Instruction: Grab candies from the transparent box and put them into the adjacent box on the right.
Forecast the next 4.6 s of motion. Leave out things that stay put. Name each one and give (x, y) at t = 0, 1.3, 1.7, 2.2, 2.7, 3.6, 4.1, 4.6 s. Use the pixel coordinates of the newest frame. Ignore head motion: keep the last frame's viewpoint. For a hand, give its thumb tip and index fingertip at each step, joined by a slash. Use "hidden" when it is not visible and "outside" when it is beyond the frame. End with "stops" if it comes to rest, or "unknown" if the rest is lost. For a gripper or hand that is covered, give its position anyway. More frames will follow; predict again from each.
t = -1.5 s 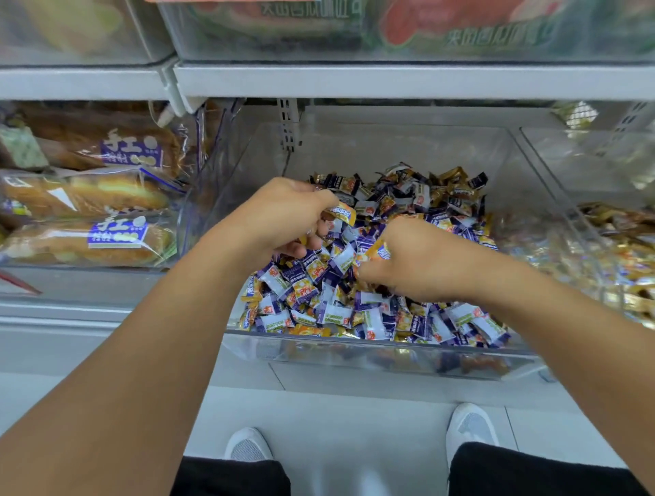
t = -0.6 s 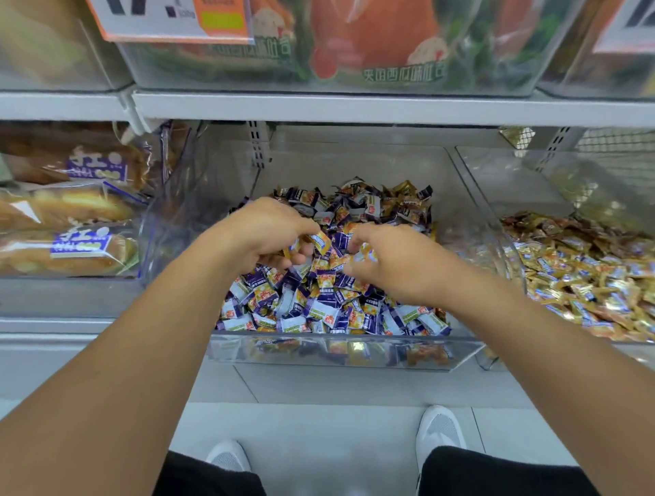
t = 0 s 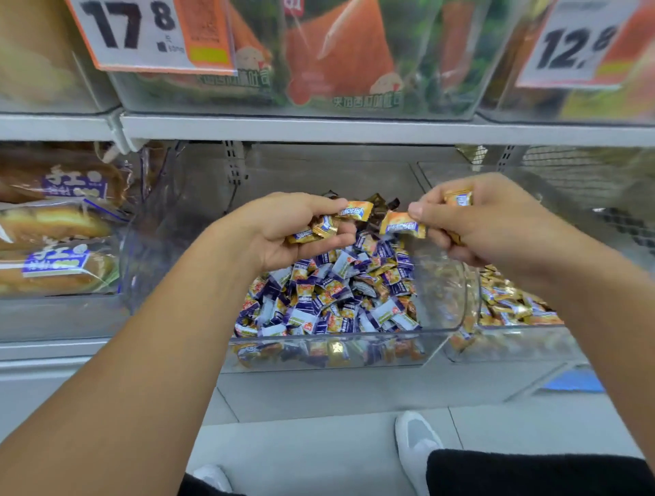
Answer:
handful of gold-wrapped candies: (430, 217) (570, 217) hidden hidden hidden hidden hidden hidden
bunch of purple and gold candies: hidden hidden hidden (291, 300) (266, 294) (271, 303) (274, 308) (290, 267)
left hand: (353, 206)/(356, 215) (539, 185)/(531, 190) (412, 202)/(406, 216) (275, 259)/(254, 277) (247, 236)/(279, 273) (267, 192)/(263, 219) (269, 259)/(252, 286) (265, 218)/(306, 257)
right hand: (417, 204)/(434, 226) (572, 227)/(561, 233) (541, 204)/(527, 204) (288, 238)/(312, 283) (272, 238)/(254, 277) (321, 224)/(305, 210) (297, 261)/(295, 297) (298, 212)/(266, 243)

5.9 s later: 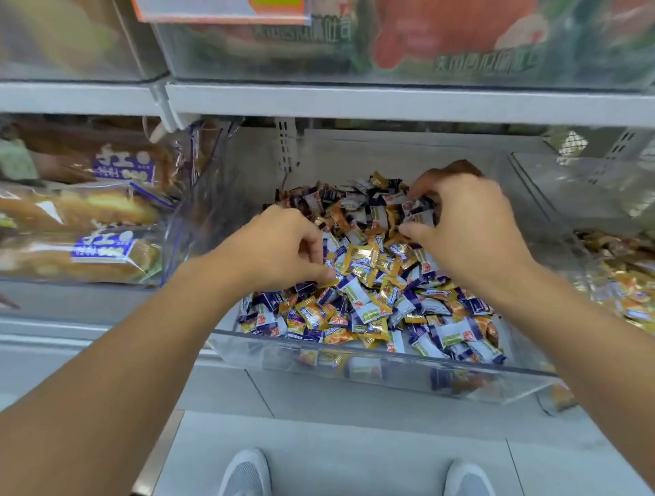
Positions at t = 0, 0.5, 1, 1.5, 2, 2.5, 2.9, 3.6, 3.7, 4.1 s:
handful of gold-wrapped candies: hidden hidden hidden (331, 214) (319, 221) (306, 229) (316, 235) (338, 248) (354, 231) (605, 229)
handful of gold-wrapped candies: hidden hidden (436, 241) (435, 231) (435, 221) (420, 231) (388, 262) (405, 265) (444, 248) outside
left hand: (335, 275)/(313, 267) (329, 268)/(330, 264) (342, 229)/(354, 235) (343, 217)/(332, 230) (386, 252)/(358, 238) (318, 212)/(336, 206) (339, 283)/(312, 286) (359, 249)/(343, 262) (388, 230)/(384, 242) outside
right hand: (400, 232)/(405, 205) (359, 269)/(343, 250) (407, 210)/(414, 228) (379, 306)/(351, 291) (389, 222)/(420, 250) (403, 219)/(400, 227) (346, 232)/(371, 246) (381, 241)/(379, 256) (421, 229)/(415, 243) outside

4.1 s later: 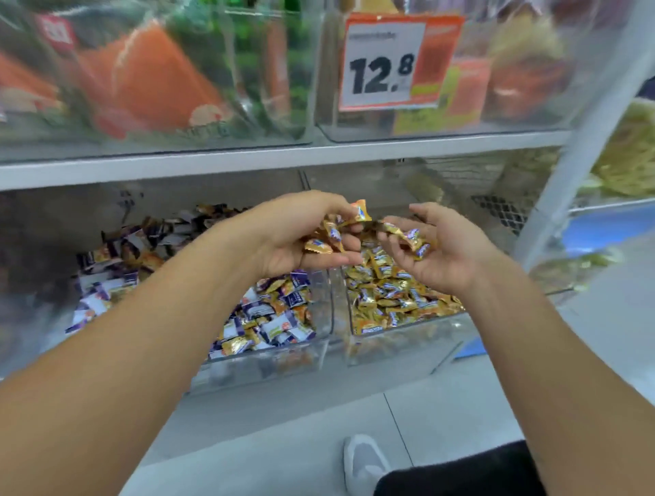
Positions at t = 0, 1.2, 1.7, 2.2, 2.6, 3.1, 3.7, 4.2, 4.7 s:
bunch of purple and gold candies: hidden hidden (179, 338) (158, 339) (162, 277) hidden hidden hidden hidden
left hand: (362, 212)/(367, 232) (292, 212)/(302, 238) unknown
right hand: (409, 209)/(389, 222) (369, 208)/(369, 219) (195, 311)/(199, 317) (152, 278)/(133, 314) (180, 226)/(167, 240) (203, 242)/(194, 215) (209, 338)/(207, 348) (201, 378)/(221, 385) (172, 323)/(190, 324)

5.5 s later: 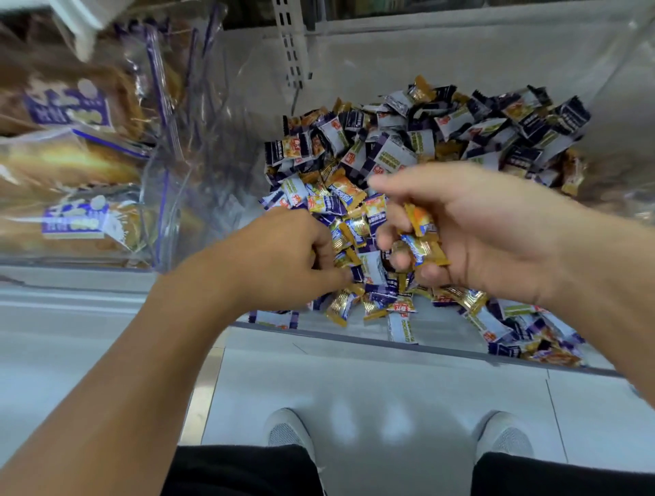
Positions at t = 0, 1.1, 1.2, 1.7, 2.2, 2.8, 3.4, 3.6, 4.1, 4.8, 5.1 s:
handful of gold-wrapped candies: hidden (292, 202) (294, 214) (294, 198) (293, 180) (300, 201) (306, 219) (300, 222) (305, 230) (293, 188) (292, 192)
handful of gold-wrapped candies: (423, 237) (422, 249) (427, 269) (422, 239) (427, 176) hidden hidden hidden hidden hidden hidden
left hand: (358, 284)/(326, 276) (308, 205)/(311, 224) (310, 208)/(315, 220) (350, 217)/(342, 194) (302, 155)/(327, 146) (353, 267)/(304, 256) (327, 241)/(295, 251) (324, 236)/(293, 245) (314, 236)/(280, 254) (312, 202)/(309, 229) (311, 206)/(303, 235)
right hand: (361, 200)/(404, 234) (375, 291)/(371, 282) (387, 319)/(365, 295) (375, 262)/(397, 275) (417, 156)/(395, 155) (371, 199)/(374, 201) (334, 307)/(344, 240) (330, 314)/(329, 248) (320, 273)/(327, 262) (346, 306)/(363, 286) (361, 304)/(373, 292)

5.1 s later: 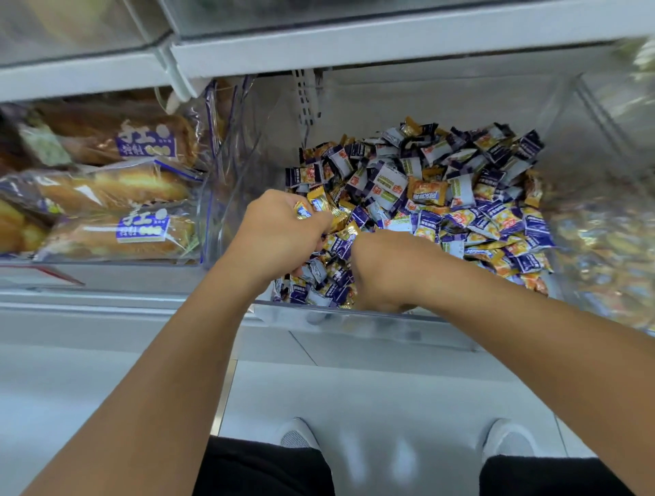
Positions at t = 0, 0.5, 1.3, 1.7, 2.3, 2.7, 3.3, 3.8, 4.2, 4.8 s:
handful of gold-wrapped candies: (310, 205) (301, 200) outside outside outside hidden hidden hidden hidden hidden
bunch of purple and gold candies: hidden hidden hidden hidden hidden hidden (417, 262) (393, 226) (387, 212) hidden
left hand: (325, 216)/(319, 238) (319, 211)/(315, 232) outside outside outside (492, 194)/(456, 214) (400, 230)/(387, 247) (383, 225)/(387, 215) (358, 220)/(333, 190) (404, 208)/(394, 213)
right hand: (366, 296)/(376, 283) (364, 282)/(373, 280) outside outside outside outside (434, 187)/(405, 237) (424, 230)/(405, 219) (430, 234)/(419, 198) (462, 210)/(441, 229)

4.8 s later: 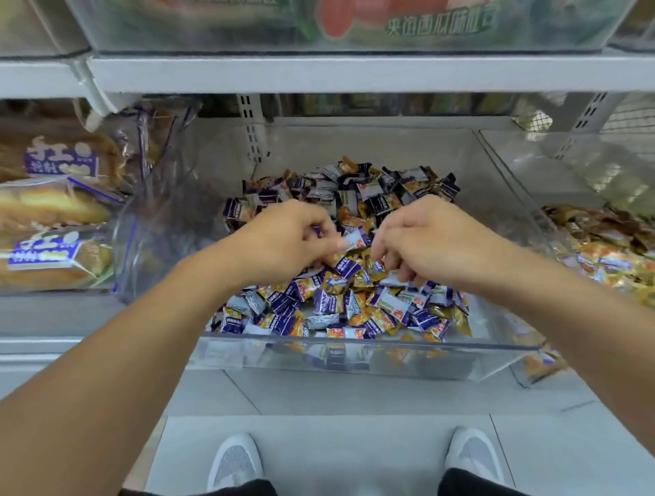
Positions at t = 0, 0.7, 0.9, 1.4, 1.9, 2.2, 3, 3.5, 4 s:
handful of gold-wrapped candies: hidden hidden (298, 227) (340, 264) (314, 246) (295, 233) (308, 237) (315, 240) (287, 242)
handful of gold-wrapped candies: hidden hidden (394, 213) (405, 219) (414, 224) (411, 232) (400, 254) (401, 259) (402, 264)
left hand: (340, 237)/(332, 243) (340, 256)/(329, 259) (319, 216)/(321, 220) (365, 287)/(348, 264) (357, 268)/(348, 264) (311, 225)/(315, 236) (345, 251)/(331, 251) (332, 223)/(332, 236) (297, 194)/(318, 219)
right hand: (393, 239)/(374, 257) (383, 259)/(392, 271) (400, 192)/(377, 202) (361, 275)/(390, 252) (394, 216)/(396, 223) (371, 253)/(395, 266) (360, 213)/(383, 248) (375, 278)/(403, 283) (364, 229)/(362, 245)

